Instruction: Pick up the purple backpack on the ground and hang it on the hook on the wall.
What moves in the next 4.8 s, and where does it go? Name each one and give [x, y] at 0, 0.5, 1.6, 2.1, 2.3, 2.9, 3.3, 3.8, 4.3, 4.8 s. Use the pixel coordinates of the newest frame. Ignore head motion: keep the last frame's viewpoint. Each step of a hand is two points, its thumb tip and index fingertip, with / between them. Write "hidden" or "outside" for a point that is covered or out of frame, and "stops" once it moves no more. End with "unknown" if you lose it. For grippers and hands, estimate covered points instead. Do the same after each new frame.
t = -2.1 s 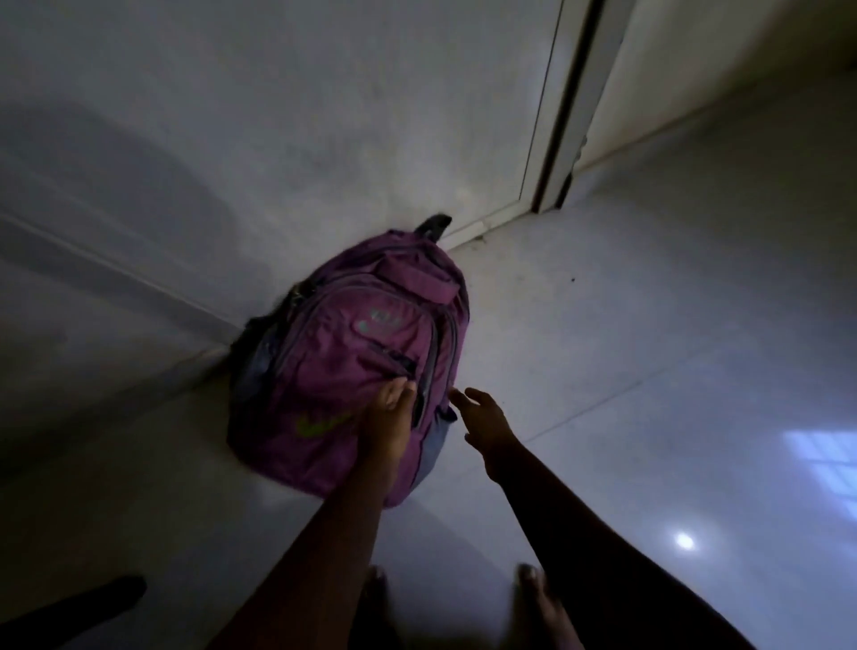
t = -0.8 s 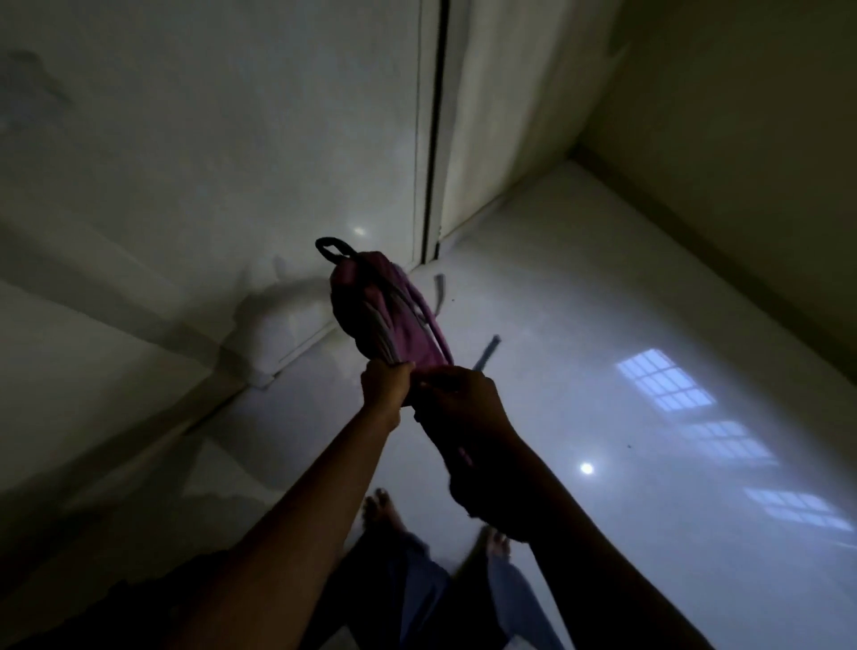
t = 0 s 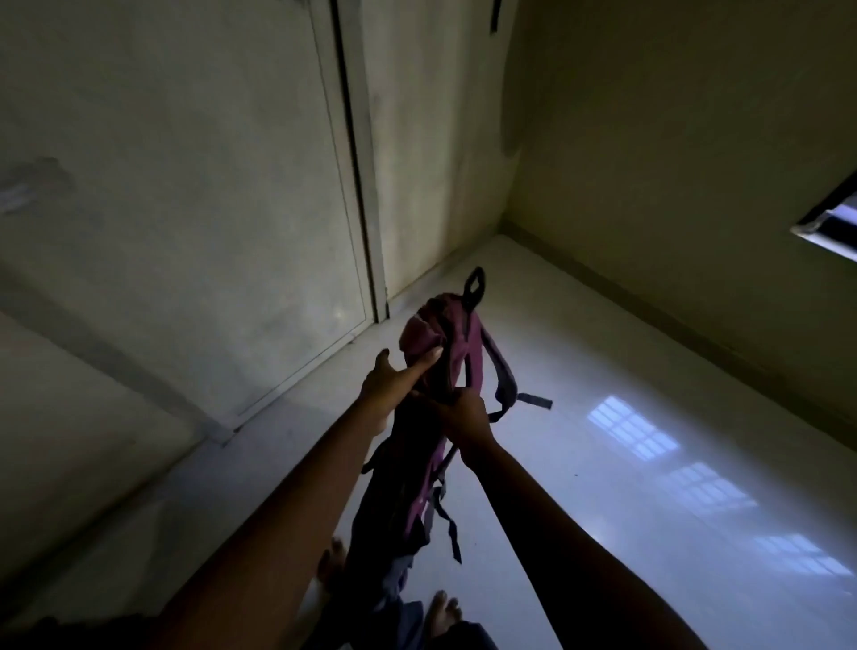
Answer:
purple backpack: [422, 429] [480, 409] [466, 440] [482, 264] [508, 177] outside outside outside outside outside
left hand: [446, 341]/[395, 342] [476, 351]/[452, 339] [421, 361]/[406, 354] [480, 147]/[473, 150] [525, 35]/[517, 42] outside outside outside outside outside
right hand: [412, 394]/[427, 414] [481, 360]/[489, 396] [449, 354]/[447, 358] [503, 150]/[508, 158] [547, 56]/[548, 58] outside outside outside outside outside

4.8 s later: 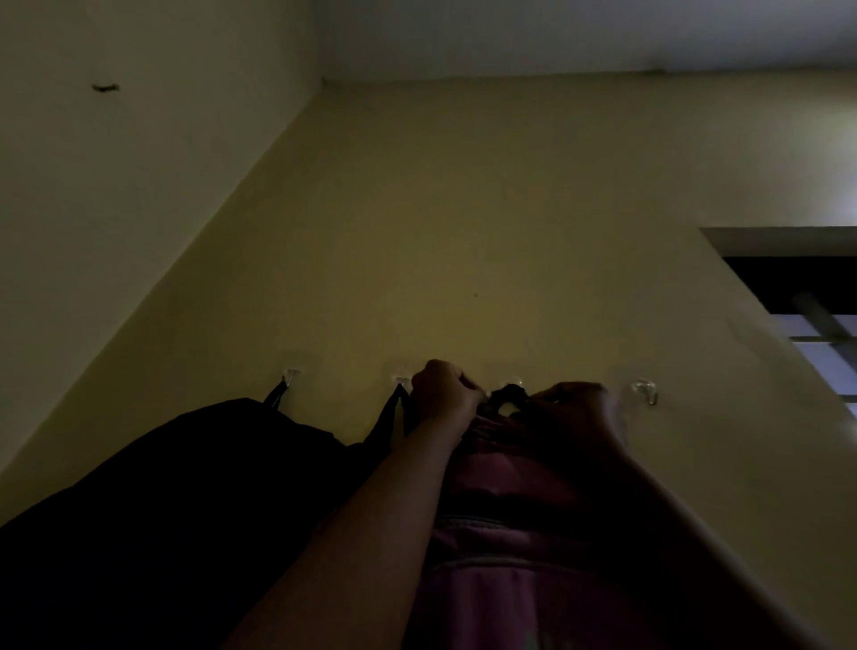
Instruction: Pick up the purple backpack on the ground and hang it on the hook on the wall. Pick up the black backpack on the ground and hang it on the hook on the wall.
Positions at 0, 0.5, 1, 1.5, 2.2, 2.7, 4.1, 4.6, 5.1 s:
purple backpack: [522, 563] [546, 637] outside hidden hidden hidden hidden hidden hidden
left hand: [482, 390]/[475, 391] [504, 392]/[493, 397] [508, 425]/[484, 426] unknown
right hand: [520, 393]/[530, 407] [549, 428]/[542, 439] [619, 433]/[590, 464] unknown

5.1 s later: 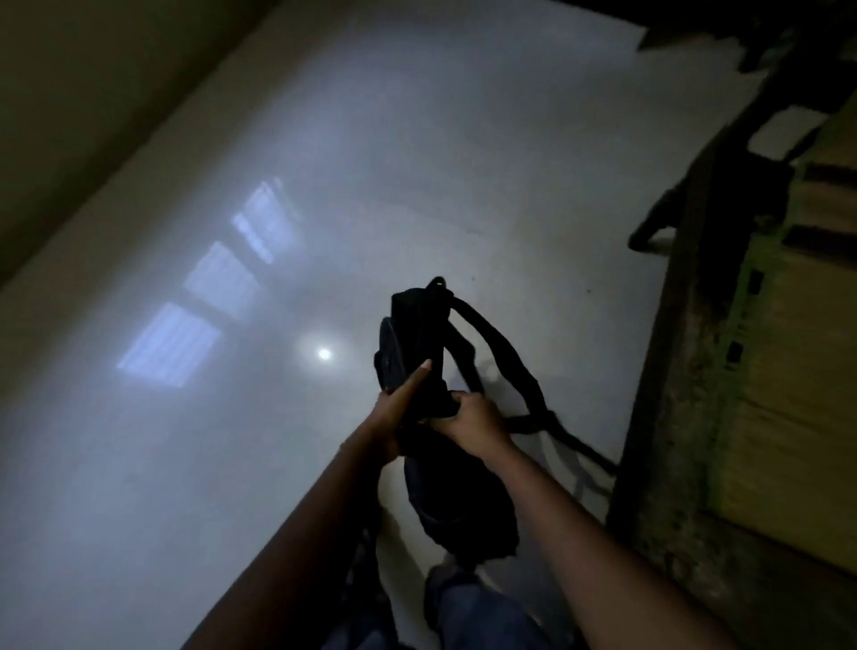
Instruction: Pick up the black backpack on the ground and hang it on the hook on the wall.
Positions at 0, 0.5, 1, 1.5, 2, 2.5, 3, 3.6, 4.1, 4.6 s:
black backpack with grey piping: [435, 422] [171, 589] outside outside outside outside outside outside outside hidden
left hand: [433, 366]/[432, 390] outside/[89, 647] outside unknown
right hand: [421, 417]/[431, 413] outside outside outside outside unknown

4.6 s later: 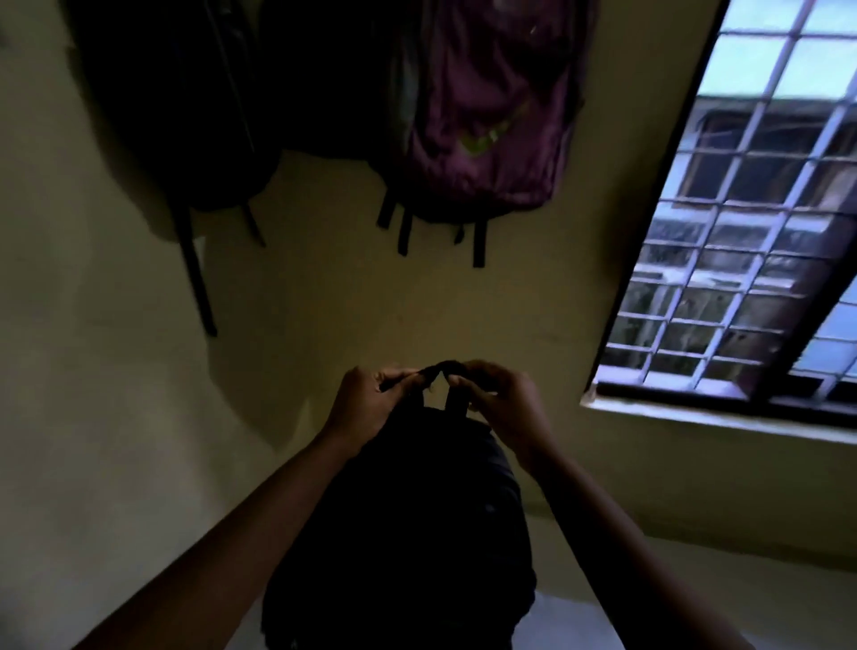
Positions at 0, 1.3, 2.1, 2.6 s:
black backpack with grey piping: [408, 543] [587, 28] outside outside
left hand: [424, 374]/[433, 377] outside outside outside
right hand: [451, 379]/[448, 372] outside outside outside

